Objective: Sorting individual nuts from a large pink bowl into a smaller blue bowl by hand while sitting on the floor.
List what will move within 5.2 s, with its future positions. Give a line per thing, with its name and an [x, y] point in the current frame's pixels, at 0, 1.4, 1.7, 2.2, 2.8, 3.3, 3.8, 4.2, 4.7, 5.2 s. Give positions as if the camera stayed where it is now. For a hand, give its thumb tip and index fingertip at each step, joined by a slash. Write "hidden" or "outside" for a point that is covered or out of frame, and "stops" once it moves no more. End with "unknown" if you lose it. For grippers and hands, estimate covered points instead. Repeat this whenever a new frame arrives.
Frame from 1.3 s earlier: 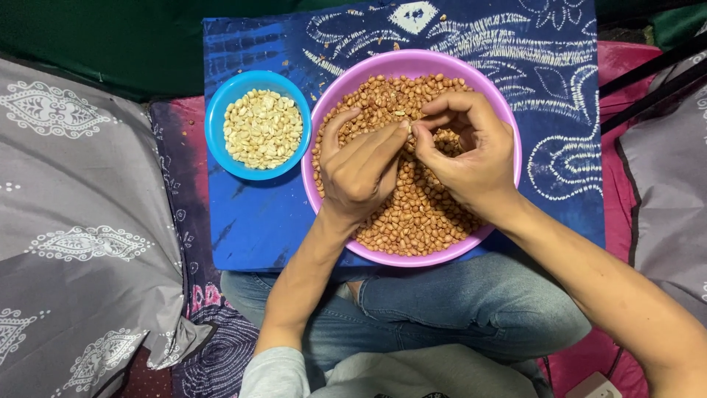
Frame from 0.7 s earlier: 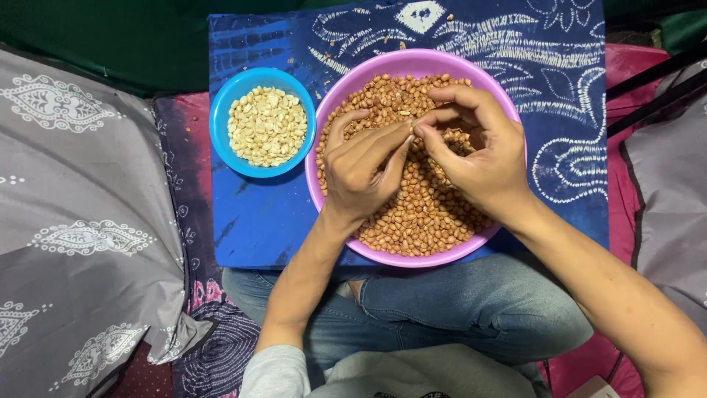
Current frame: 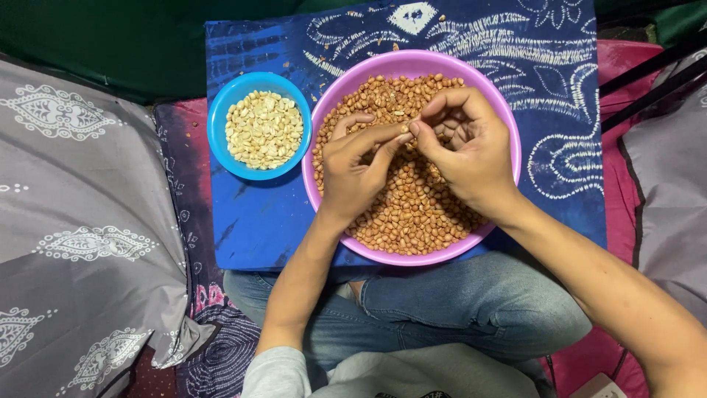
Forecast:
left hand: [401, 137]/[407, 130] [397, 130]/[402, 127] [396, 128]/[404, 128] [399, 129]/[404, 119] [400, 123]/[404, 116] [400, 129]/[405, 123] stops
right hand: [418, 128]/[429, 110] [412, 134]/[406, 124] [418, 122]/[412, 118] [421, 125]/[416, 113] [417, 123]/[415, 109] [419, 128]/[430, 101] [420, 123]/[434, 96] [418, 127]/[423, 108] [415, 124]/[436, 112] [418, 122]/[435, 109]

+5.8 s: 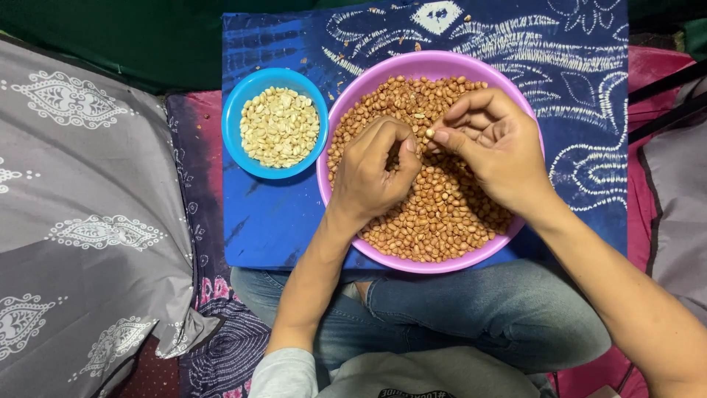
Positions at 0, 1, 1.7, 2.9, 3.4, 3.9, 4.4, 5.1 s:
peanut: hidden hidden hidden hidden hidden [420, 135] [418, 136] [329, 166]
left hand: [408, 136]/[410, 148] [419, 140]/[424, 132] [422, 139]/[425, 130] [395, 128]/[401, 120] [400, 140]/[409, 126] [399, 133]/[418, 113] [415, 141]/[407, 115] [322, 172]/[322, 157]
right hand: [442, 132]/[457, 112] [435, 131]/[453, 103] [437, 133]/[454, 103] [427, 132]/[409, 102] [431, 133]/[416, 86] [427, 146]/[420, 106] [426, 135]/[424, 99] [334, 163]/[325, 130]

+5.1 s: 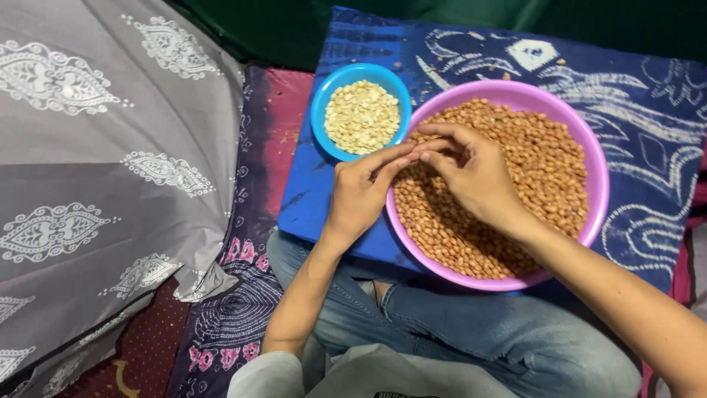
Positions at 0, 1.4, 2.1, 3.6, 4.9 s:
peanut: [418, 156] [543, 164] [534, 155] [533, 165] [533, 162]
left hand: [409, 159]/[417, 145] [531, 159]/[516, 133] [527, 152]/[525, 126] [524, 163]/[534, 134] [526, 158]/[535, 144]
right hand: [422, 155]/[423, 123] [546, 165]/[584, 122] [540, 159]/[566, 134] [538, 164]/[556, 125] [530, 162]/[551, 125]

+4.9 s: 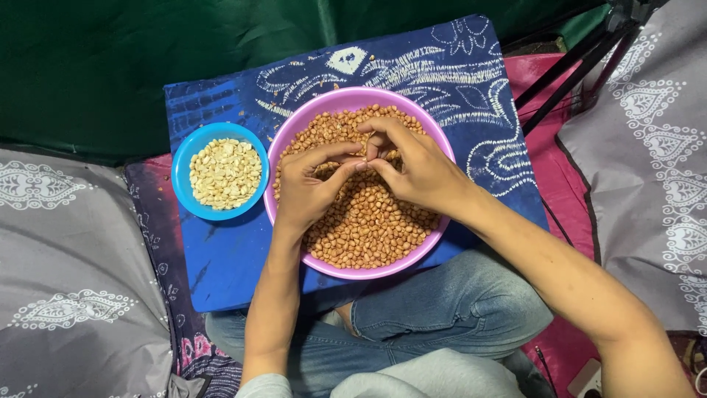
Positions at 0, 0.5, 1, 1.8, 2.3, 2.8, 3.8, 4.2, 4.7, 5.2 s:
left hand: [361, 161]/[359, 147] [359, 159]/[358, 145] [359, 158]/[357, 147] [357, 167]/[353, 159] [360, 160]/[358, 159] [360, 162]/[357, 157] [361, 163]/[356, 149] [359, 171]/[357, 156] [360, 168]/[354, 165] [356, 160]/[353, 156]
right hand: [367, 162]/[359, 127] [371, 159]/[354, 124] [368, 161]/[355, 123] [369, 167]/[362, 111] [368, 158]/[355, 123] [371, 153]/[356, 119] [366, 160]/[360, 114] [367, 163]/[367, 106] [364, 168]/[365, 109] [361, 169]/[364, 111]

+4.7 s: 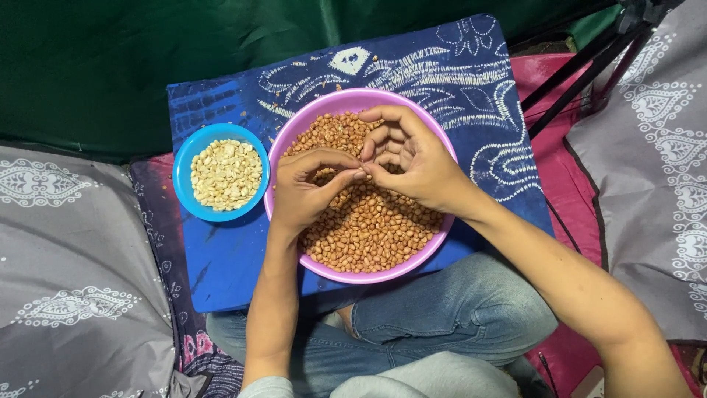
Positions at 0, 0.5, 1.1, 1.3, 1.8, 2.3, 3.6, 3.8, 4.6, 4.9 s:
peanut: [363, 168] [362, 166] [355, 153] [350, 154] [352, 161] [352, 165] [360, 155] [362, 157] [355, 158] [355, 159]
left hand: [360, 171]/[353, 168] [355, 163]/[353, 159] [351, 155]/[348, 146] [353, 159]/[347, 137] [355, 164]/[344, 133] [356, 171]/[340, 130] [352, 156]/[344, 144] [351, 159]/[341, 144] [347, 162]/[319, 154] [348, 164]/[316, 167]
right hand: [364, 171]/[364, 112] [361, 172]/[363, 114] [364, 171]/[361, 120] [365, 171]/[358, 131] [359, 161]/[355, 129] [365, 158]/[357, 119] [368, 156]/[368, 144] [365, 156]/[366, 148] [364, 152]/[361, 156] [366, 151]/[363, 160]

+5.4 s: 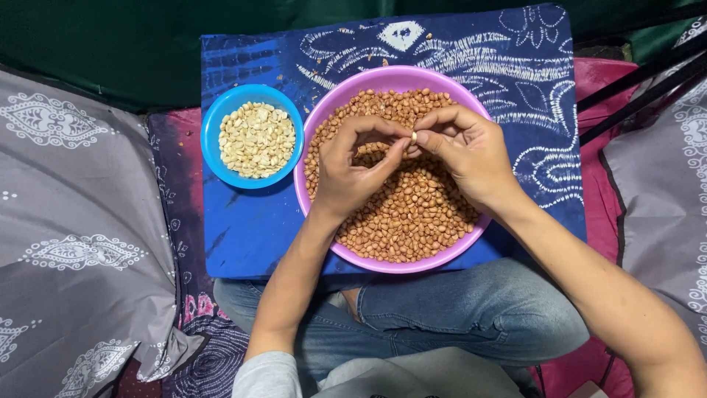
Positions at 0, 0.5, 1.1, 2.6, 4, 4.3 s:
left hand: [404, 138]/[389, 129] [398, 137]/[403, 129] [401, 141]/[407, 135] [399, 141]/[404, 137] [399, 138]/[403, 137] [382, 137]/[388, 143]

